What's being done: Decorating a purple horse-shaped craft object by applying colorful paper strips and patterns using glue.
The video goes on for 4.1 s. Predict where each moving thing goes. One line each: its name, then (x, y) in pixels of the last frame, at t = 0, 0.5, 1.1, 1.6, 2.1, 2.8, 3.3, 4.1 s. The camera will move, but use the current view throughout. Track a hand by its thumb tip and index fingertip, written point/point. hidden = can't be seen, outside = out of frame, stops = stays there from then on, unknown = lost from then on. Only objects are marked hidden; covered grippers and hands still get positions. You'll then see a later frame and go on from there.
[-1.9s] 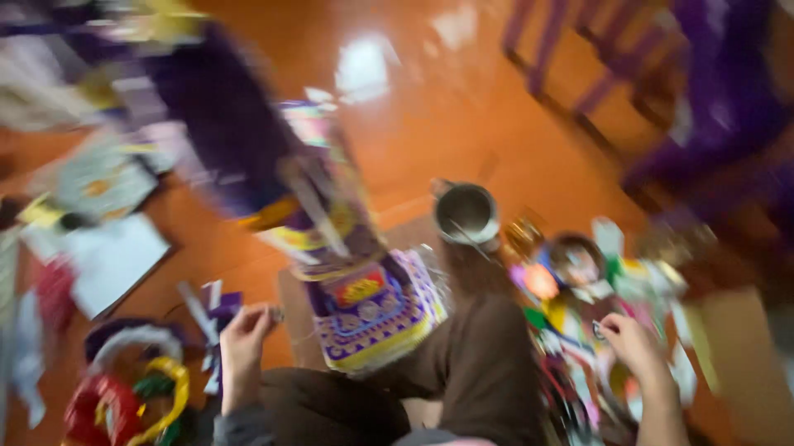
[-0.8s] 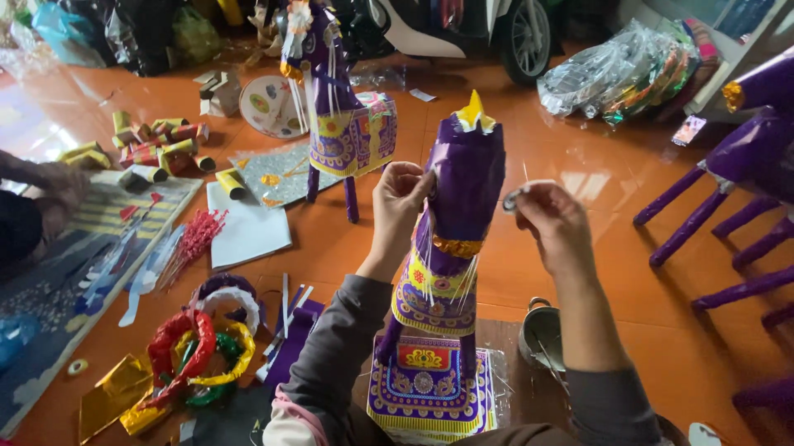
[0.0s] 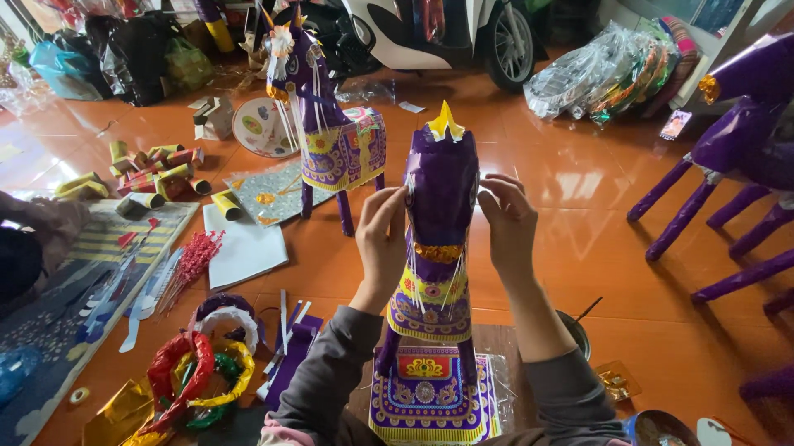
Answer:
left hand: (399, 202)/(405, 187) (395, 216)/(413, 190) (390, 211)/(412, 184) (383, 211)/(402, 190) (390, 225)/(410, 201) (387, 225)/(407, 200) (391, 226)/(416, 204) (375, 235)/(392, 203)
right hand: (479, 192)/(483, 183) (469, 193)/(474, 180) (472, 194)/(475, 181) (488, 200)/(487, 189) (470, 205)/(474, 197) (482, 218)/(467, 202) (479, 220)/(468, 199) (494, 258)/(495, 240)

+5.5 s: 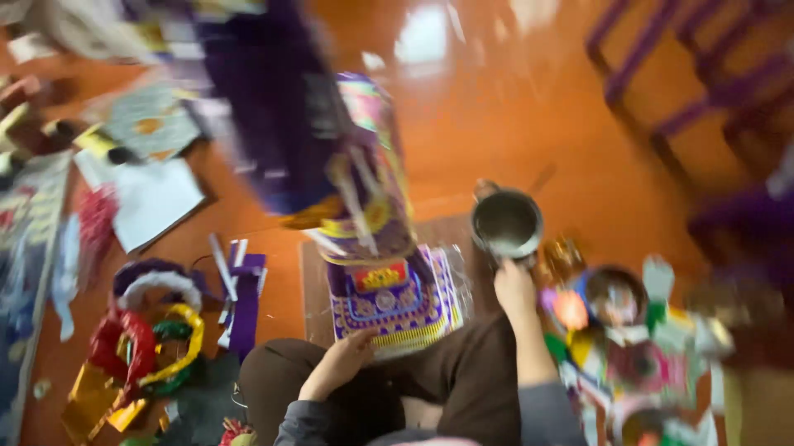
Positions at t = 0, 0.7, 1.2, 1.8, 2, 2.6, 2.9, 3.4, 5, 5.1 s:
purple paper horse with yellow crest: (316, 149) (316, 149) (340, 179) (342, 176) (344, 175) (351, 162) (378, 170) stops
thin glue brush: (506, 256) (379, 157) (414, 116) (342, 86) (364, 103) (413, 183) (513, 236) (506, 259) stops
left hand: (367, 352)/(379, 331) (305, 294)/(326, 257) (308, 266)/(320, 220) (299, 267)/(312, 221) (300, 269)/(313, 226) (313, 255)/(309, 205) (328, 299)/(338, 280) (340, 317)/(350, 313) (278, 313)/(279, 304) (212, 335)/(205, 329)
right hand: (503, 270)/(501, 253) (435, 166)/(409, 147) (482, 132)/(468, 114) (445, 98)/(423, 80) (451, 94)/(411, 77) (457, 191)/(442, 186) (521, 245)/(519, 237) (519, 292)/(519, 283) (659, 406)/(650, 408) (619, 373)/(627, 376)

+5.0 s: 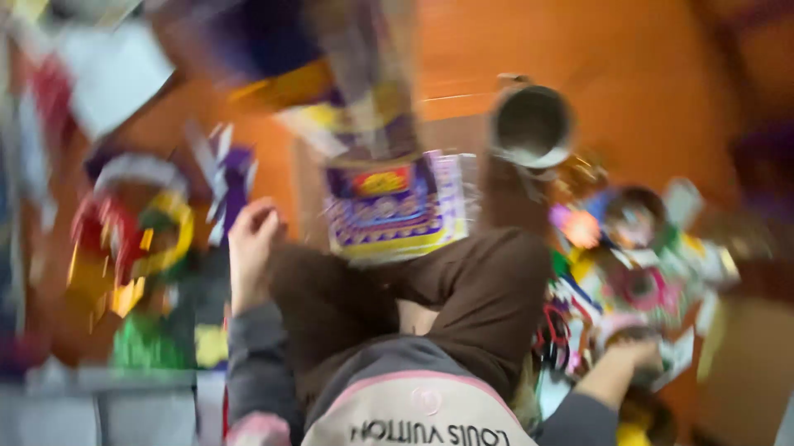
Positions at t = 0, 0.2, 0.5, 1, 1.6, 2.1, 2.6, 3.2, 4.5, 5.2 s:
white jagged paper cutout: hidden hidden (237, 292) (268, 274) (257, 272) (220, 266) (164, 259) (383, 236) (373, 240) (406, 247)
left hand: (276, 218)/(276, 207) (203, 234)/(195, 227) (199, 298)/(204, 303) (276, 275)/(259, 274) (259, 267)/(257, 266) unknown
right hand: (656, 334)/(647, 335) (629, 302)/(636, 306) (564, 243)/(553, 244) (572, 228)/(568, 234) (562, 231)/(560, 234) (556, 235)/(553, 239) (455, 225)/(455, 227) (377, 240)/(380, 248) (369, 246)/(373, 247) (405, 229)/(402, 232)

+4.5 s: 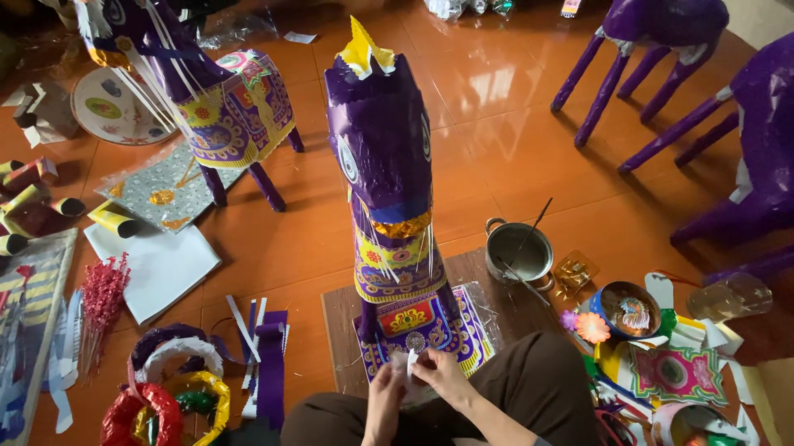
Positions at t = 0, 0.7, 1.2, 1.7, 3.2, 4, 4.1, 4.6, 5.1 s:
purple paper horse with yellow crest: (392, 208) (392, 208) (392, 208) (392, 208) (392, 208) (383, 214) (383, 216) (383, 220) (386, 228)
white jagged paper cutout: (411, 364) (441, 366) (418, 367) (421, 340) (409, 273) (377, 159) stops
left hand: (398, 360)/(410, 364) (276, 395)/(270, 384) (404, 345)/(406, 342) (394, 321)/(394, 314) (382, 249)/(378, 249) (355, 141)/(360, 114) (354, 142)/(357, 116) (353, 154)/(342, 112) (363, 181)/(358, 136)
right hand: (410, 368)/(412, 371) (438, 346)/(436, 349) (423, 352)/(418, 352) (417, 321)/(417, 318) (422, 239)/(424, 244) (385, 115)/(384, 112) (386, 118)/(383, 114) (409, 132)/(400, 114) (389, 166)/(408, 104)

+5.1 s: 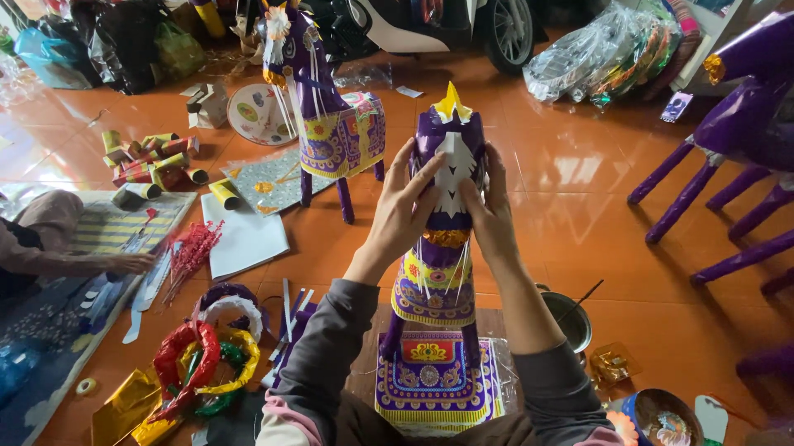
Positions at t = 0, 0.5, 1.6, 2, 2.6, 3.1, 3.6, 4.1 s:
white jagged paper cutout: (452, 173) (451, 175) (462, 277) stops
left hand: (436, 189)/(442, 154) (437, 192)/(433, 152) (428, 205)/(411, 168) (424, 173)/(418, 165) (305, 303)/(300, 302) (303, 364)/(302, 354) (328, 369)/(323, 367) (323, 375)/(320, 370)
right hand: (458, 181)/(484, 143) (481, 169)/(505, 137) (478, 198)/(501, 161) (498, 214)/(509, 183) (510, 327)/(507, 318) outside outside outside

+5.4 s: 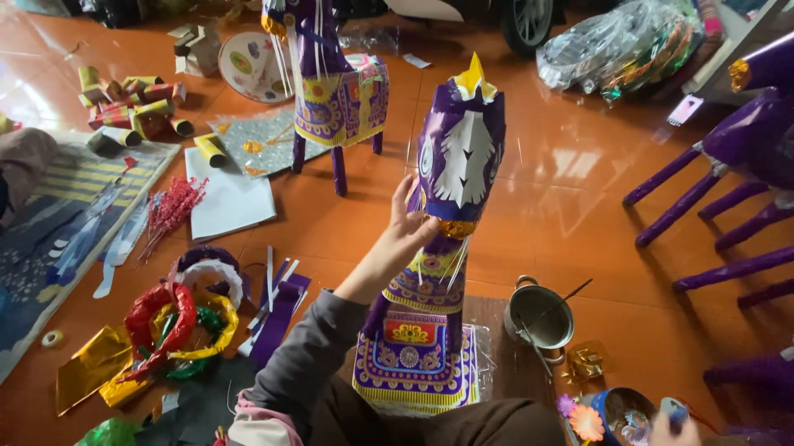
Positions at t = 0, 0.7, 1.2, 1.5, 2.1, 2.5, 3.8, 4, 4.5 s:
purple paper horse with yellow crest: (444, 221) (453, 245) (448, 259) (455, 249) (448, 256) (453, 248) (452, 227) (455, 224) (448, 231)
blue pen-shaped tool: (674, 411) (620, 149) (597, 160) (566, 141) (465, 130) (693, 131) (581, 215) (574, 260) (491, 325)
left hand: (437, 222)/(408, 173) (458, 273)/(436, 204) (452, 307)/(428, 234) (452, 306)/(427, 231) (448, 313)/(421, 235) (444, 308)/(417, 230) (453, 227)/(429, 171) (450, 220)/(432, 163) (389, 303)/(387, 279)
right hand: (664, 403)/(673, 408) (639, 140)/(634, 136) (607, 145)/(604, 150) (544, 149)/(537, 157) (445, 141)/(457, 148) (648, 107)/(655, 141) (559, 209)/(543, 219) (558, 267)/(547, 239) (477, 327)/(476, 312)

